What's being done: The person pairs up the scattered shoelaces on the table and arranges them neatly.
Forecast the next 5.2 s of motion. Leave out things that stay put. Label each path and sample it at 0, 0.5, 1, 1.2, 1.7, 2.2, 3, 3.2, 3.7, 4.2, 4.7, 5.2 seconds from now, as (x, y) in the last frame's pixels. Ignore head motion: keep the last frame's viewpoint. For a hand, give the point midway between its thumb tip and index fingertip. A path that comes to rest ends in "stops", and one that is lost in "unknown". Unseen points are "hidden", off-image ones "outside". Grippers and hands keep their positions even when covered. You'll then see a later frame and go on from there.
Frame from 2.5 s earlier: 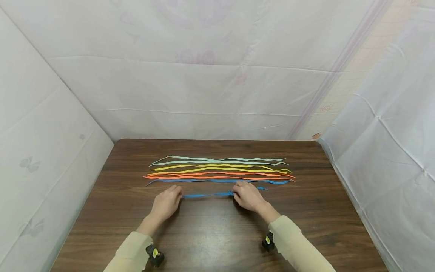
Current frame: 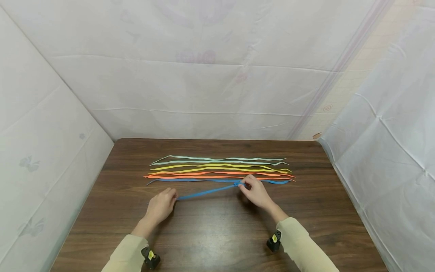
left hand: (170, 200) (170, 200) (171, 200) (170, 199) (169, 198) (167, 197) (168, 195) (167, 194) (164, 193) stops
right hand: (234, 188) (233, 187) (231, 189) (231, 191) (233, 196) (236, 196) (239, 195) (240, 194) (245, 195) (248, 195) stops

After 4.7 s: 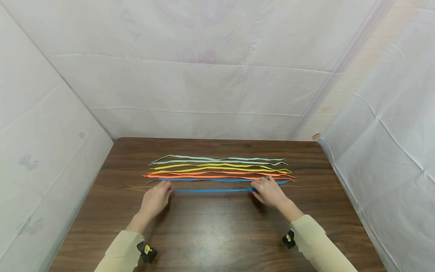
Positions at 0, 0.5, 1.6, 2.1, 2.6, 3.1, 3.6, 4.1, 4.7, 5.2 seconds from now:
right hand: (248, 192) (247, 192) (248, 186) (246, 189) (248, 187) (251, 186) (249, 185) (250, 186) (253, 180) (257, 180)

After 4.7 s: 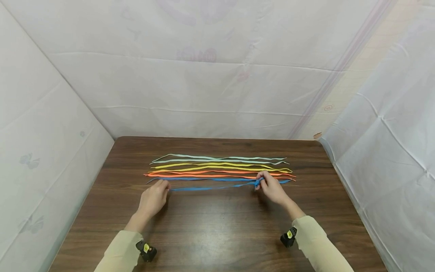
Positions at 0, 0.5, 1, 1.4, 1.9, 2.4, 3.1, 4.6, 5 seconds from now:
left hand: (162, 190) (159, 190) (159, 190) (158, 190) (160, 190) (163, 191) (158, 191) (152, 187) (148, 185)
right hand: (253, 180) (257, 180) (259, 177) (262, 175) (262, 176) (254, 175) (261, 177) (279, 183) (283, 184)

